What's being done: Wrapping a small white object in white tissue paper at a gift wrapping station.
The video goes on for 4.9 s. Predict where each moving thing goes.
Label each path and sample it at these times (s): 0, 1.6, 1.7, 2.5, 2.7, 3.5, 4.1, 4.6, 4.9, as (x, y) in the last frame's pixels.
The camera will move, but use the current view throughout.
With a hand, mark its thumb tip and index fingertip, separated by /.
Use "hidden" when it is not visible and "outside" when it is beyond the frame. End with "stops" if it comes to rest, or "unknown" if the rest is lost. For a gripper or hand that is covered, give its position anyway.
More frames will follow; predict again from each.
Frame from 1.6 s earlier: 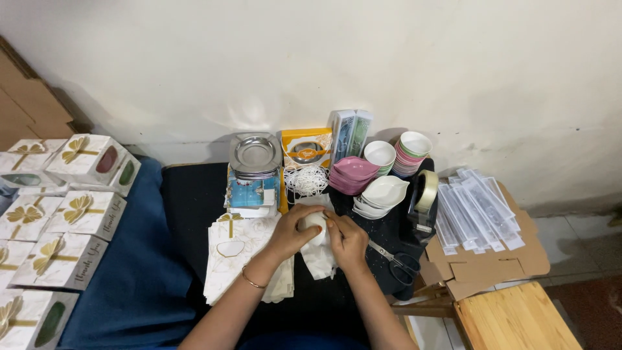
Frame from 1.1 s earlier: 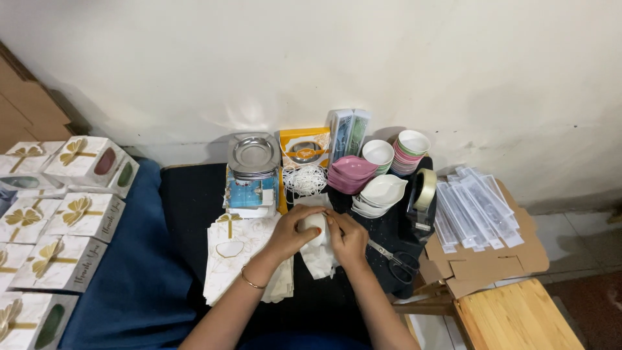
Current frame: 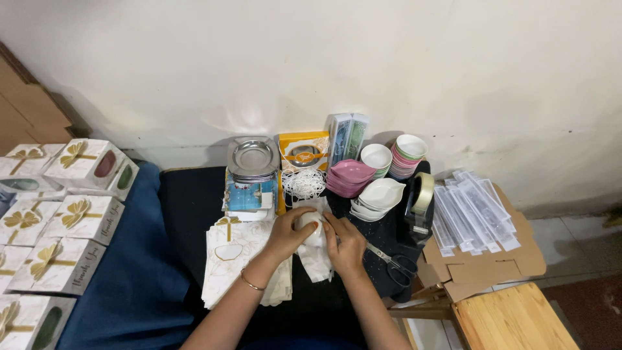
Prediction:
small white dish: (310, 223) (314, 224) (317, 225) (319, 224) (318, 224) (326, 224) (320, 221) stops
small metal blade: (324, 220) (332, 218) (336, 223) (340, 220) (343, 218) (336, 209) (329, 209) (328, 208) (324, 211)
left hand: (316, 223)/(316, 208) (318, 236)/(320, 209) (321, 241)/(323, 211) unknown
right hand: (327, 221)/(323, 213) (335, 220)/(327, 214) (325, 224)/(325, 226) (331, 223)/(329, 224) (331, 223)/(329, 215) (346, 213)/(336, 202) (335, 217)/(332, 201) (334, 217)/(330, 202) (328, 222)/(323, 206)

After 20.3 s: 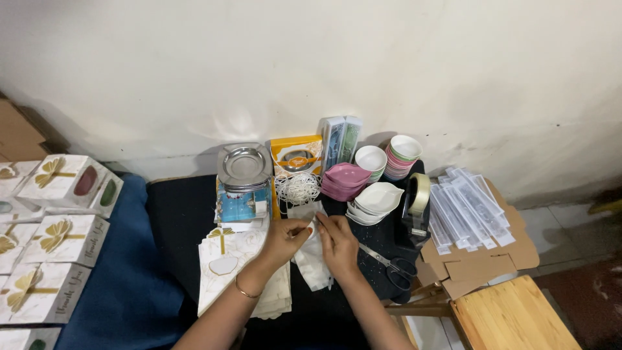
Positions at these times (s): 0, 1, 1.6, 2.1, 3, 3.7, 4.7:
small metal blade: (315, 219) (325, 213) (327, 216) (340, 215) (329, 224) (324, 216) (317, 217)
right hand: (321, 228)/(317, 214) (329, 219)/(324, 208) (330, 220)/(327, 213) (324, 222)/(329, 208) (324, 228)/(322, 227) (332, 222)/(326, 210) (322, 224)/(317, 211)

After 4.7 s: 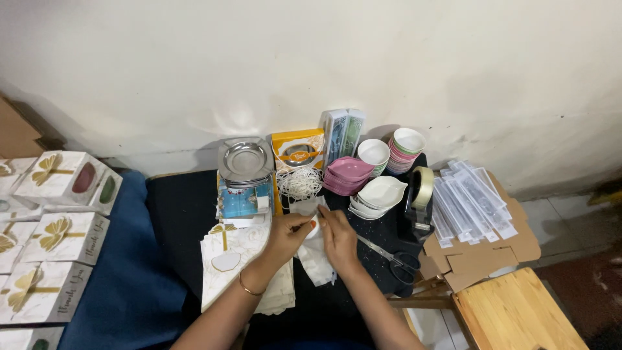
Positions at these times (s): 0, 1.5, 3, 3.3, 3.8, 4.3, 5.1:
small metal blade: (320, 212) (322, 212) (333, 220) (332, 209) (324, 214) stops
left hand: (313, 224)/(318, 222) (314, 224)/(319, 219) (323, 230)/(318, 221) (322, 226)/(323, 228) (322, 230)/(322, 235) (322, 230)/(308, 245) (324, 233)/(318, 243)
right hand: (325, 220)/(319, 206) (329, 217)/(322, 205) (328, 220)/(330, 214) (339, 216)/(334, 200) (328, 222)/(325, 207) (329, 221)/(325, 208) (334, 220)/(326, 208)

